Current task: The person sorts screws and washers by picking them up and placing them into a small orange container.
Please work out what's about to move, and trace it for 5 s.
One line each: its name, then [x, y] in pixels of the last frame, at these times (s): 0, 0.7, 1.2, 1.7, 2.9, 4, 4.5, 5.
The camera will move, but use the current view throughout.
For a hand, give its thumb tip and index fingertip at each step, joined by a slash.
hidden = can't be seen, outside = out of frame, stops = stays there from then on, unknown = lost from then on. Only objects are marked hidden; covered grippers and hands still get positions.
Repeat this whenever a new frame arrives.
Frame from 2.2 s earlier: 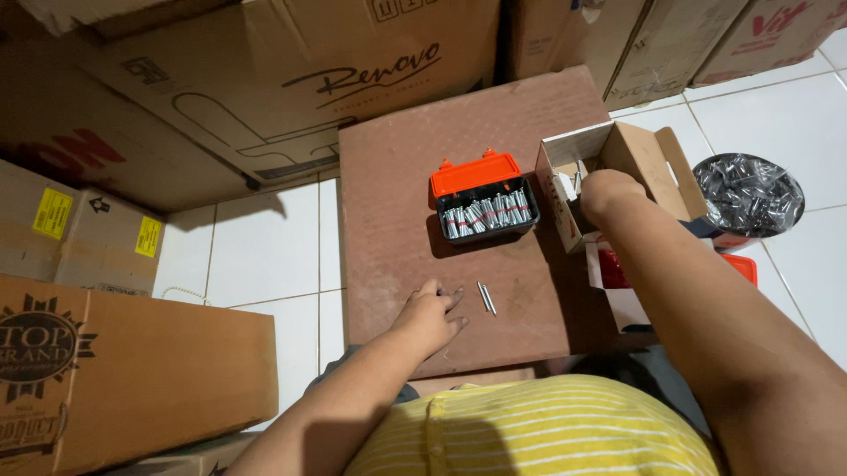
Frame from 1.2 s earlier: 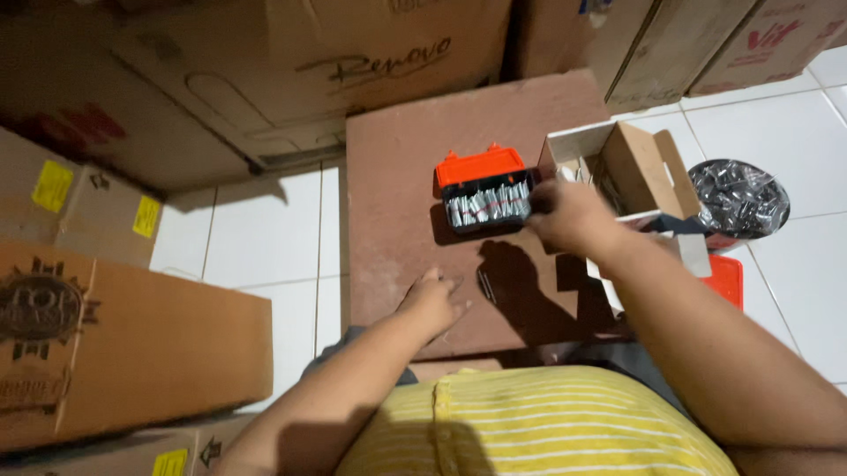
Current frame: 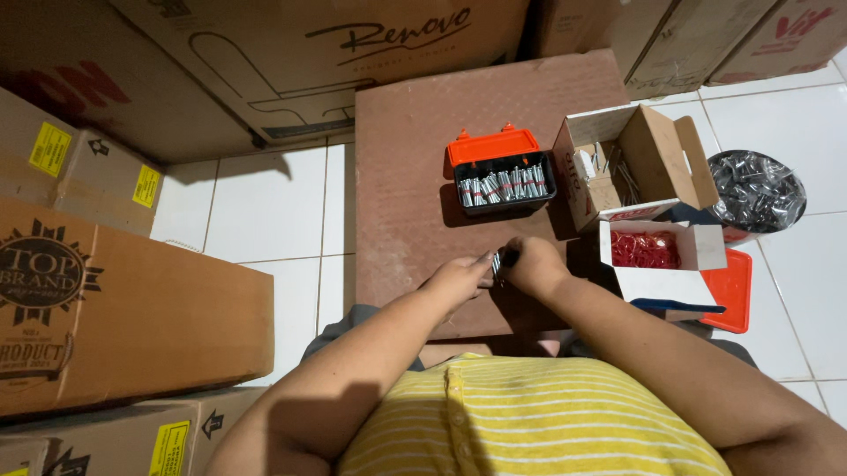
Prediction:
left hand: [498, 253]/[491, 261] [477, 267]/[469, 255] [472, 277]/[462, 257] [471, 278]/[462, 257] [481, 275]/[476, 261] [492, 271]/[487, 254] [483, 273]/[479, 259] [482, 275]/[479, 259]
right hand: [501, 276]/[504, 253] [597, 165]/[604, 156] [591, 181]/[593, 182] [599, 180]/[603, 186] [486, 278]/[494, 273] [593, 171]/[586, 166] [601, 174]/[601, 176] [614, 172]/[622, 174]

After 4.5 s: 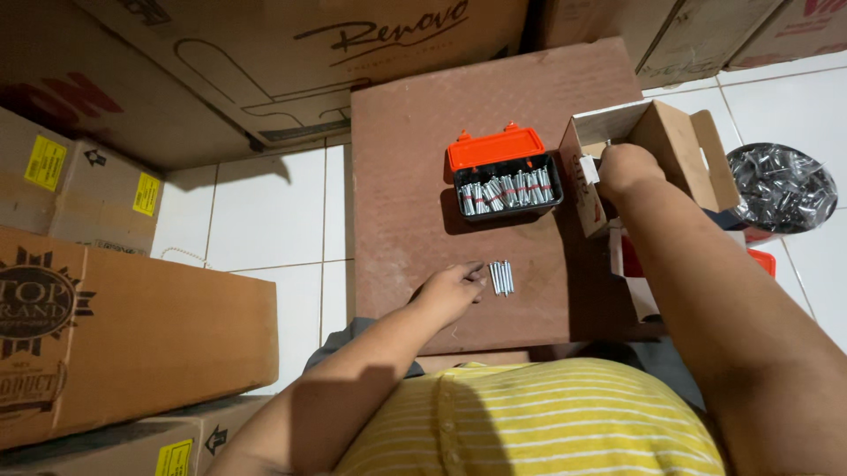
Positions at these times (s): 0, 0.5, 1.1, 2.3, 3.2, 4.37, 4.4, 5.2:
right hand: [612, 175]/[612, 177] [626, 173]/[635, 174] [507, 274]/[518, 267] [503, 284]/[508, 272] [620, 182]/[629, 188] [511, 274]/[514, 260] [510, 275]/[513, 261] [503, 277]/[509, 271]

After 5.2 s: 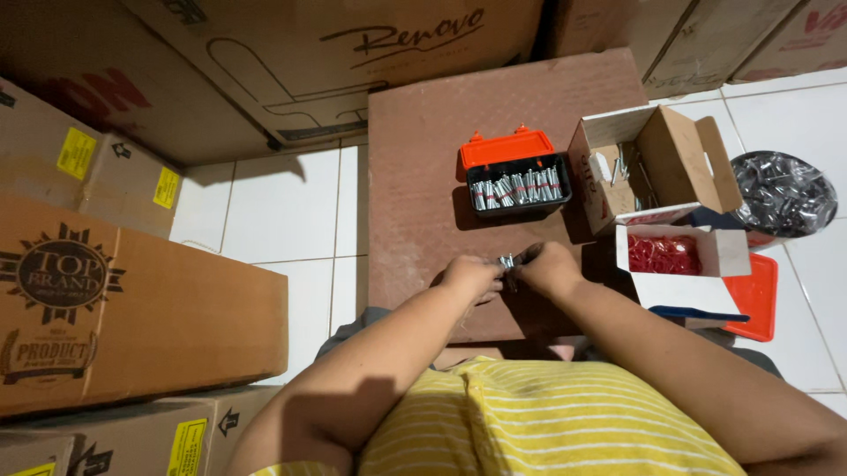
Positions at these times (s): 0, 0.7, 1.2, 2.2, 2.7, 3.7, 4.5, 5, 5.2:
bunch of silver screws: [507, 267] [502, 272] [495, 259] [481, 292] [483, 296] [479, 298] [486, 290] stops
left hand: [505, 269]/[492, 263] [505, 271]/[500, 266] [499, 255]/[502, 251] [486, 274]/[485, 275] [494, 285]/[492, 281] [504, 296]/[488, 295] [490, 309]/[490, 300] [484, 298]/[479, 269] [495, 318]/[486, 296]
right hand: [513, 270]/[518, 265] [498, 276]/[502, 269] [498, 264]/[499, 252] [482, 326]/[478, 258] [482, 325]/[472, 268] [479, 324]/[471, 272] [481, 301]/[482, 277] [478, 300]/[477, 277] [479, 301]/[477, 282]

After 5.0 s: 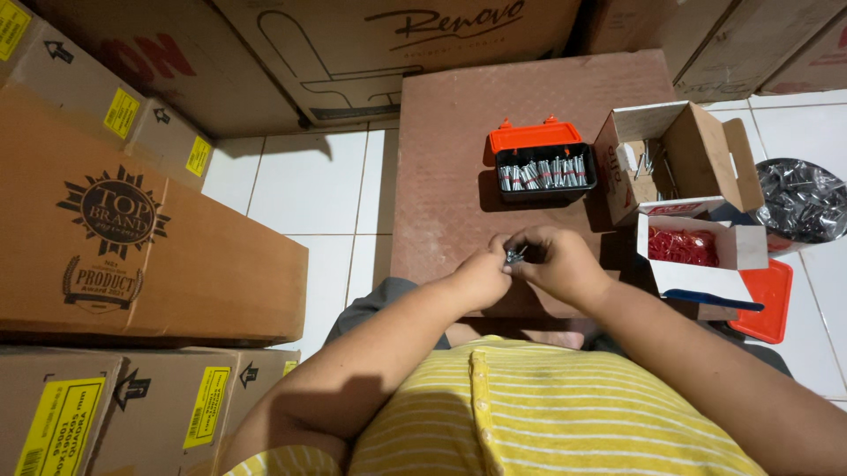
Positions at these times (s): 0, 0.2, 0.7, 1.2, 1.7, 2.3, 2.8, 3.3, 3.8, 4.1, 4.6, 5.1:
red rubber band: hidden hidden hidden hidden hidden hidden hidden [548, 255] [539, 257] [537, 256] [531, 245] hidden
left hand: [510, 270]/[507, 244] [521, 287]/[511, 268] [515, 268]/[523, 262] [516, 254]/[518, 257] [527, 262]/[519, 261] [517, 252]/[512, 262] [516, 254]/[511, 265] [538, 260]/[540, 261] [535, 249]/[537, 259] [524, 252]/[525, 261] [518, 262]/[521, 249] [512, 273]/[519, 244]
right hand: [505, 270]/[506, 248] [505, 271]/[505, 254] [505, 263]/[511, 228] [507, 277]/[507, 234] [509, 283]/[504, 239] [679, 232]/[673, 232] [690, 227]/[687, 228] [559, 244]/[551, 240] [546, 249]/[547, 246] [565, 247]/[578, 251] [522, 271]/[528, 237] [521, 267]/[522, 247]

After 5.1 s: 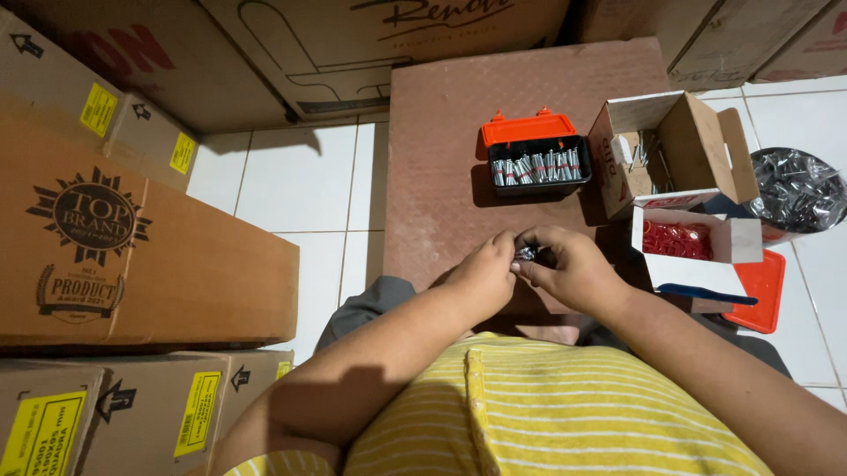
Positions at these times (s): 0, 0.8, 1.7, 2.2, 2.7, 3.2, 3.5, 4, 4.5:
bunch of silver screws: [524, 254] [518, 254] [498, 230] [526, 257] [532, 254] [504, 229] [495, 227] [527, 253] [532, 256]
red rubber band: hidden hidden [516, 242] [533, 247] [525, 247] [516, 247] [510, 247] [523, 250] [528, 244]
left hand: [507, 270]/[514, 241] [524, 269]/[513, 267] [509, 237]/[510, 246] [509, 265]/[531, 240] [511, 268]/[513, 261] [510, 235]/[508, 248] [501, 232]/[500, 242] [509, 261]/[517, 248] [515, 266]/[526, 257]
right hand: [516, 265]/[516, 245] [520, 253]/[516, 245] [533, 282]/[564, 298] [552, 256]/[532, 219] [523, 263]/[528, 236] [554, 249]/[546, 244] [570, 270]/[571, 280] [546, 274]/[544, 238] [523, 271]/[520, 247]

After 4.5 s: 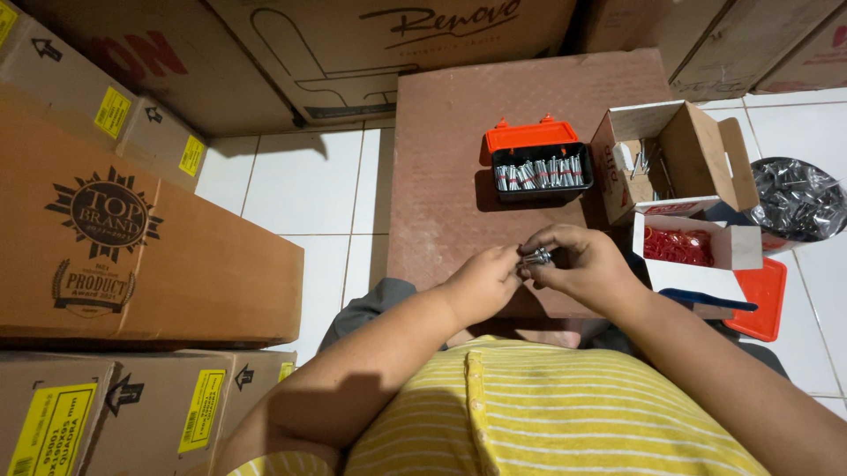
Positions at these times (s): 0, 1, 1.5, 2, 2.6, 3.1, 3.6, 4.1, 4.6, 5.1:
bunch of silver screws: [535, 259] [524, 245] [536, 252] [523, 245] [505, 229] [528, 241] [544, 252] [523, 237] [519, 236] [534, 259]
red rubber band: [531, 247] [541, 236] [536, 246] [532, 256] [515, 245] [545, 237] [535, 243] [525, 249] stops
left hand: [518, 269]/[528, 261] [508, 257]/[526, 234] [516, 267]/[518, 260] [522, 260]/[522, 267] [512, 234]/[512, 247] [507, 251]/[523, 232] [529, 264]/[542, 266] [523, 252]/[529, 260] [520, 248]/[526, 252] [506, 261]/[527, 244]
right hand: [525, 274]/[522, 250] [568, 233]/[545, 213] [532, 269]/[530, 238] [550, 263]/[543, 240] [552, 278]/[549, 285] [547, 257]/[534, 228] [536, 261]/[538, 241] [538, 251]/[550, 240] [529, 290]/[553, 302] [555, 254]/[538, 233]

